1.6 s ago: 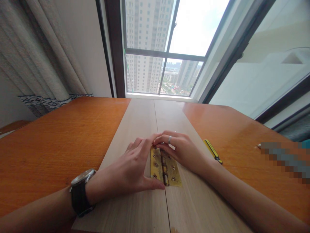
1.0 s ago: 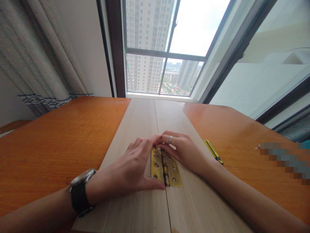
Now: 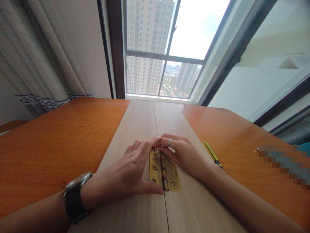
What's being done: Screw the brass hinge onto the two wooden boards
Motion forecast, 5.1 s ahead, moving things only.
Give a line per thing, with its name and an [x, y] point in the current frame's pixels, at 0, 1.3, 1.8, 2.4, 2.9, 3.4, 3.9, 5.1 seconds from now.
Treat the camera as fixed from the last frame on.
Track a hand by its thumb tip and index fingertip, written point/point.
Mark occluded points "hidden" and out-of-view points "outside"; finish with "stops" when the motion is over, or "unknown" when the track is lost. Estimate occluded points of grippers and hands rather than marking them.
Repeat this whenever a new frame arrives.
yellow and black screwdriver: [215, 157] [215, 157] [215, 157] [215, 157] [215, 157] [215, 157] [224, 168] [175, 120]
left hand: [162, 194]/[162, 140] [161, 196]/[162, 140] [164, 185]/[160, 137] [152, 137]/[161, 133] [154, 150]/[161, 141] [155, 151]/[160, 147] [155, 151]/[157, 153] [157, 151]/[158, 152]
right hand: [158, 148]/[151, 149] [158, 148]/[152, 150] [158, 148]/[152, 149] [154, 150]/[156, 151] [152, 151]/[157, 150] [184, 131]/[182, 135] [210, 155]/[204, 150] [180, 112]/[181, 96]

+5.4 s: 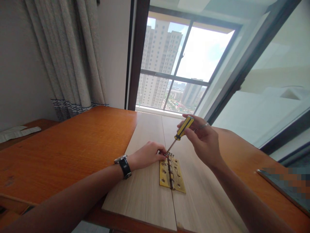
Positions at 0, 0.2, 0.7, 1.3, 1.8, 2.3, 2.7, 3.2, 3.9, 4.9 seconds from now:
left hand: [166, 158]/[167, 160] [166, 158]/[166, 160] [169, 154]/[169, 157] stops
right hand: [184, 129]/[184, 117] [178, 130]/[177, 119] [175, 133]/[172, 129] [175, 136]/[172, 133] [176, 137]/[168, 134] [170, 140]/[169, 137] [170, 140]/[169, 136] [171, 139]/[168, 138] stops

